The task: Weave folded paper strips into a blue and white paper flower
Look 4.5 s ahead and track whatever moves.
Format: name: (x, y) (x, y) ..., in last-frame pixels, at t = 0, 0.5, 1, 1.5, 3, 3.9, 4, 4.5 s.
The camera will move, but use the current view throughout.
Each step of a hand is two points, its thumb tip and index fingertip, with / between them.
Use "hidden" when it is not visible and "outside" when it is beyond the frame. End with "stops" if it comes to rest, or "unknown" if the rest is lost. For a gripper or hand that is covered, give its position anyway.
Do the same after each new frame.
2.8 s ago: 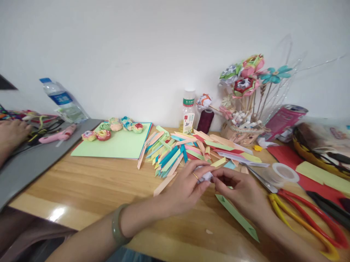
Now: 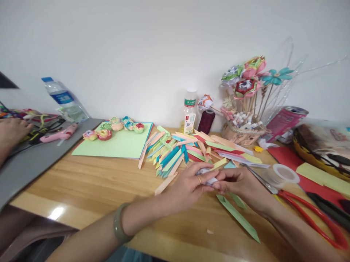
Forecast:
blue and white paper flower: (208, 177) (208, 177) (208, 179) (208, 178) (207, 178) (199, 188) stops
left hand: (213, 187)/(223, 173) (211, 186)/(219, 171) (213, 188)/(221, 176) (211, 186)/(217, 170) (211, 181)/(216, 166) (196, 161)/(211, 179) (194, 161)/(212, 181) (191, 159)/(213, 189)
right hand: (212, 184)/(215, 189) (212, 182)/(214, 188) (207, 187)/(216, 192) (212, 182)/(212, 186) (216, 171)/(215, 181) (207, 177)/(210, 187) (208, 177)/(211, 187) (208, 178)/(214, 185)

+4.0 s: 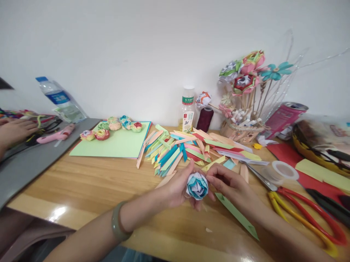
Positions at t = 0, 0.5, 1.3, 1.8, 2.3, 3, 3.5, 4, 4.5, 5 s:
blue and white paper flower: (197, 186) (198, 184) (201, 176) (200, 175) (200, 178) (199, 180) stops
clear plastic thread spool: (283, 172) (283, 172) (283, 172) (283, 172) (291, 171) (300, 170) (282, 167) (289, 170) (306, 170) (283, 172)
left hand: (193, 159)/(211, 179) (189, 158)/(211, 187) (193, 158)/(209, 161) (193, 160)/(210, 166) (196, 163)/(209, 170) (195, 165)/(207, 172) (196, 166)/(208, 172) (198, 167)/(209, 173) stops
right hand: (207, 176)/(210, 185) (207, 176)/(212, 184) (209, 174)/(207, 174) (218, 170)/(209, 167) unknown

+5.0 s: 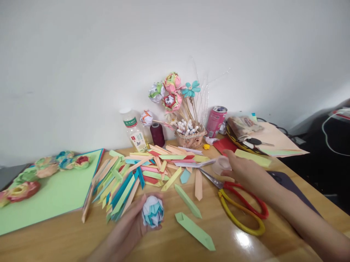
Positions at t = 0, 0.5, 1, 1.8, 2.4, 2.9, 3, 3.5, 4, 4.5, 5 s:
blue and white paper flower: (153, 212) (152, 209) (154, 212) (153, 214) (149, 203) (144, 197) (145, 198) (147, 200) (151, 208) (145, 196) (145, 195)
small red paper flower: hidden (220, 132) (188, 130) (184, 132) (181, 134) stops
left hand: (149, 196)/(161, 197) (147, 194)/(160, 196) (149, 196)/(162, 198) (147, 195)/(162, 198) (139, 188)/(156, 187) (136, 183)/(151, 181) (137, 184)/(151, 182) (138, 186)/(150, 184) (140, 187)/(160, 203) (141, 194)/(149, 176) (147, 204)/(146, 186)
right hand: (225, 168)/(223, 156) (217, 133)/(214, 130) (189, 134)/(183, 130) (188, 131)/(189, 132) (158, 175)/(157, 174) (150, 192)/(148, 189) (150, 192)/(147, 191) (150, 191)/(146, 193) (156, 196)/(152, 199) (155, 194)/(155, 197) (152, 198)/(156, 201)

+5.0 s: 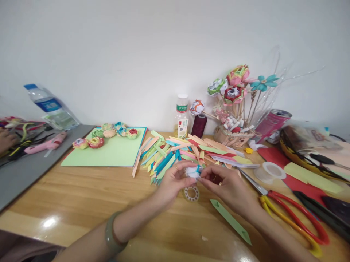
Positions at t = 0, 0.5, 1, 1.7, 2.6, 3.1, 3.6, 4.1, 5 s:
blue and white paper flower: (194, 173) (195, 176) (196, 176) (195, 175) (195, 179) (198, 183) stops
left hand: (197, 181)/(195, 166) (199, 184)/(199, 170) (199, 183)/(200, 169) (199, 181)/(199, 168) (202, 187)/(203, 171) (205, 194)/(206, 176) (206, 195)/(208, 178) (206, 196)/(207, 178) (206, 194)/(206, 175)
right hand: (200, 178)/(202, 182) (200, 180)/(200, 185) (205, 181)/(199, 181) (203, 178)/(199, 182) (200, 182)/(202, 189) (198, 189)/(206, 192) (199, 190)/(205, 194) (200, 192)/(206, 195) (201, 186)/(204, 194)

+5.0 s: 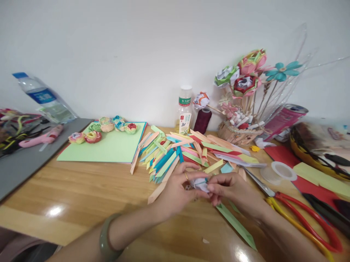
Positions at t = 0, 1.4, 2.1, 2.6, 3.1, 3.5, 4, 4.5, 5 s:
blue and white paper flower: (201, 185) (200, 185) (199, 190) (196, 190) (193, 193) (196, 196) (197, 178) (198, 173) (195, 172)
left hand: (210, 196)/(209, 176) (210, 198)/(209, 175) (196, 170)/(208, 177) (189, 166)/(203, 182) (184, 161)/(203, 189) (187, 164)/(204, 191) (192, 168)/(199, 164) (200, 177)/(196, 164) (206, 186)/(197, 161)
right hand: (204, 188)/(207, 195) (205, 190)/(207, 194) (210, 182)/(203, 175) (203, 184)/(207, 191) (205, 182)/(204, 182) (201, 187)/(199, 190) (206, 185)/(203, 186) (211, 183)/(207, 183) (212, 183)/(205, 180)

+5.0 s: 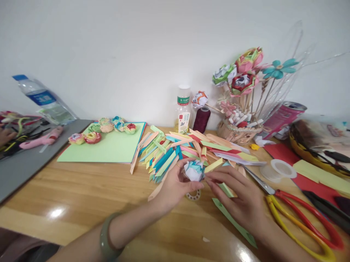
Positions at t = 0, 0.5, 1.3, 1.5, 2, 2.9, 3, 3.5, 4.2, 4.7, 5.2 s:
blue and white paper flower: (194, 171) (196, 176) (198, 174) (196, 176) (198, 177) (200, 178) (200, 178) (198, 177) stops
left hand: (205, 184)/(196, 160) (209, 195)/(201, 161) (206, 187)/(200, 163) (204, 186)/(201, 164) (204, 187)/(200, 162) (208, 190)/(202, 160) (208, 190)/(202, 160) (205, 183)/(199, 162) (207, 186)/(203, 167) (207, 188)/(203, 166) (199, 173)/(203, 166)
right hand: (212, 181)/(205, 178) (202, 186)/(208, 188) (211, 181)/(205, 181) (210, 183)/(204, 184) (208, 186)/(204, 188) (206, 187)/(211, 193) (205, 189)/(212, 194) (207, 188)/(206, 192) (202, 189)/(209, 195) (204, 192)/(210, 197) (205, 181)/(206, 186)

